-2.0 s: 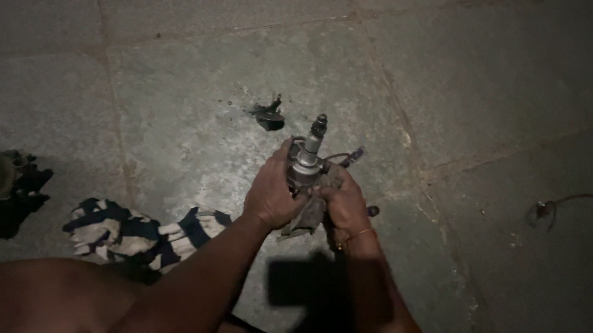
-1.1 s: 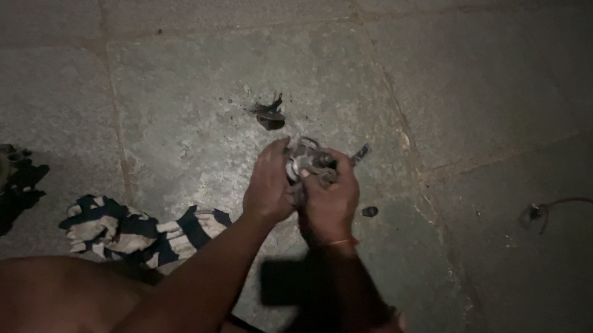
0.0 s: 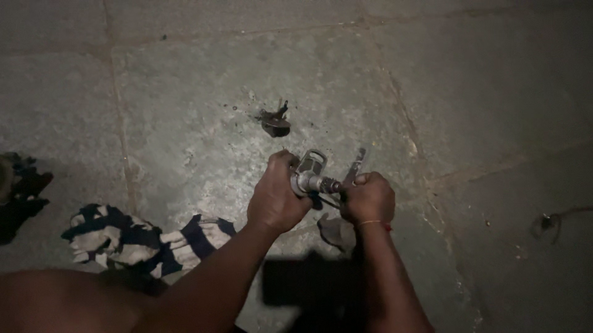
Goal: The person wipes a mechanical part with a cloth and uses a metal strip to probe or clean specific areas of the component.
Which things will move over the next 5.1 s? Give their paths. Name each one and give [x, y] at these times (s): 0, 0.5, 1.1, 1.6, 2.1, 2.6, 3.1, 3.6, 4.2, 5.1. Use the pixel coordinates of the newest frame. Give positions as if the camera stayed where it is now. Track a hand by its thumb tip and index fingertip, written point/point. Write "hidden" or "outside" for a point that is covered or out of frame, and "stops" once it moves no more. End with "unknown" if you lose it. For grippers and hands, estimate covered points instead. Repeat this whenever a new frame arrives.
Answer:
flat metal strip: [353, 173] [369, 146] [378, 162] [367, 149] [358, 140] [351, 143] [338, 146] [361, 154] [359, 165] [358, 168]
right hand: [344, 186]/[358, 186] [367, 159]/[377, 142] [355, 154]/[360, 153] [343, 147]/[345, 146] [341, 141]/[342, 139] [329, 149]/[331, 144] [317, 159]/[317, 156] [343, 159]/[343, 152] [337, 166]/[341, 162] [335, 164]/[338, 162]

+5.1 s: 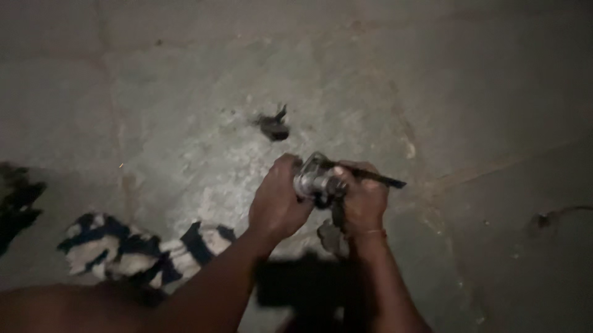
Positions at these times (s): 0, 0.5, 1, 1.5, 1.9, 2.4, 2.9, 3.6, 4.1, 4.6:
flat metal strip: [363, 173] [365, 164] [364, 165] [358, 156] [349, 151] [380, 162] [370, 197] [336, 189] hidden hidden
right hand: [337, 167]/[340, 165] [345, 164]/[346, 159] [340, 168]/[341, 163] [339, 165]/[342, 162] [327, 167]/[327, 167] [374, 178]/[375, 169] [366, 206]/[374, 196] [335, 200]/[333, 169] [332, 217]/[335, 174] [333, 209]/[335, 174]

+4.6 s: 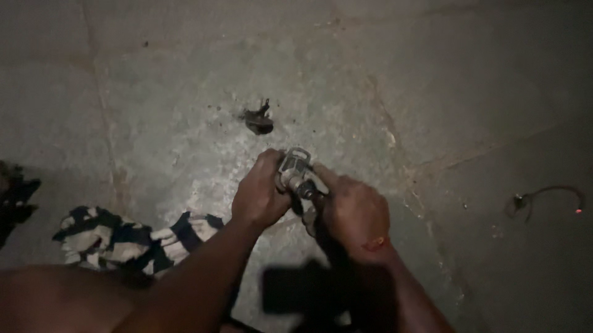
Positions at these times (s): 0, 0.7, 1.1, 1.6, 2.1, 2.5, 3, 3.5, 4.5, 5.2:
flat metal strip: hidden hidden hidden hidden [323, 192] [320, 180] [319, 177] [315, 171] [317, 178] [314, 181]
right hand: [316, 197]/[316, 164] [315, 213]/[314, 168] [316, 209]/[308, 175] [317, 204]/[307, 175] [310, 193]/[305, 170] [312, 182]/[313, 165] [320, 182]/[309, 171] [318, 179]/[308, 163] [325, 176]/[312, 162] [321, 186]/[312, 172]

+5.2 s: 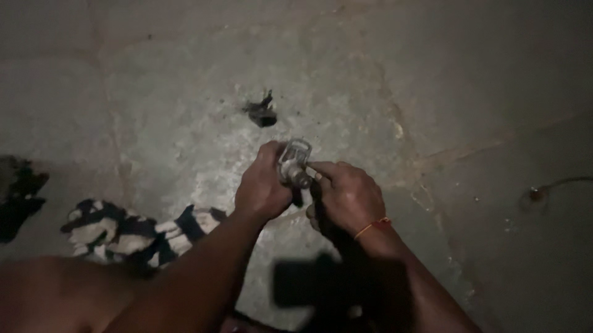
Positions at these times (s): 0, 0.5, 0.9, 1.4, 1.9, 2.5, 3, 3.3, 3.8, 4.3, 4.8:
flat metal strip: [318, 175] [319, 163] [316, 165] [318, 168] [319, 169] [316, 160] [315, 167] [319, 167] [325, 167] [332, 167] [324, 165]
right hand: [324, 180]/[315, 166] [323, 166]/[321, 158] [320, 168]/[318, 163] [324, 171]/[321, 166] [329, 171]/[326, 169] [323, 163]/[319, 156] [315, 171]/[312, 154] [328, 175]/[325, 163] [323, 179]/[324, 172] [339, 166]/[340, 161] [333, 180]/[335, 171]

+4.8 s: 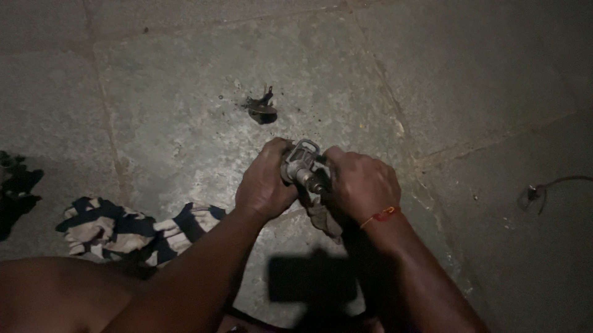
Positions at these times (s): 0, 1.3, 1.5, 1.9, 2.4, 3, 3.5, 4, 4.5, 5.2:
metal distributor with shaft: [299, 165] [290, 159] [290, 157] [276, 141] [261, 131] [281, 153] [287, 145] [290, 147] stops
flat metal strip: [322, 161] [316, 179] [308, 177] [304, 193] [291, 188] [330, 156] [324, 148] [334, 143] [366, 118] [342, 110]
left hand: [304, 183]/[288, 143] [307, 180]/[275, 132] [299, 182]/[277, 129] [291, 157]/[271, 124] [277, 141]/[278, 129] [302, 171]/[278, 131] [306, 161]/[286, 141] [310, 168]/[287, 138] [311, 167]/[287, 141] [308, 163]/[287, 145]
right hand: [332, 176]/[334, 167] [305, 180]/[308, 177] [299, 177]/[300, 176] [297, 167]/[296, 167] [279, 182]/[281, 183] [329, 161]/[332, 147] [322, 152]/[323, 138] [333, 149]/[340, 134] [347, 135]/[349, 141] [321, 123]/[331, 115]

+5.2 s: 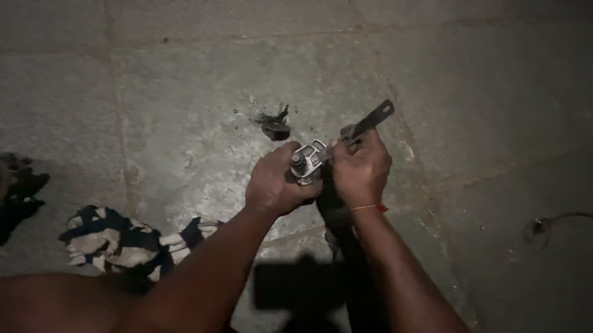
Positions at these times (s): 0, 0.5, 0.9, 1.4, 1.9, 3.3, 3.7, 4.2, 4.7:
metal distributor with shaft: [306, 164] [303, 165] [301, 166] [298, 167] [298, 164] [299, 164] [299, 167] [299, 166] [294, 159]
flat metal strip: [358, 130] [355, 132] [340, 124] [315, 115] [315, 111] [312, 111] [304, 113] [334, 137] [340, 193]
right hand: [336, 142]/[346, 134] [332, 146]/[343, 140] [324, 143]/[332, 134] [308, 143]/[312, 136] [310, 140]/[316, 131] [319, 140]/[317, 126] [311, 147]/[312, 129] [318, 152]/[326, 145] [327, 196]/[324, 199]

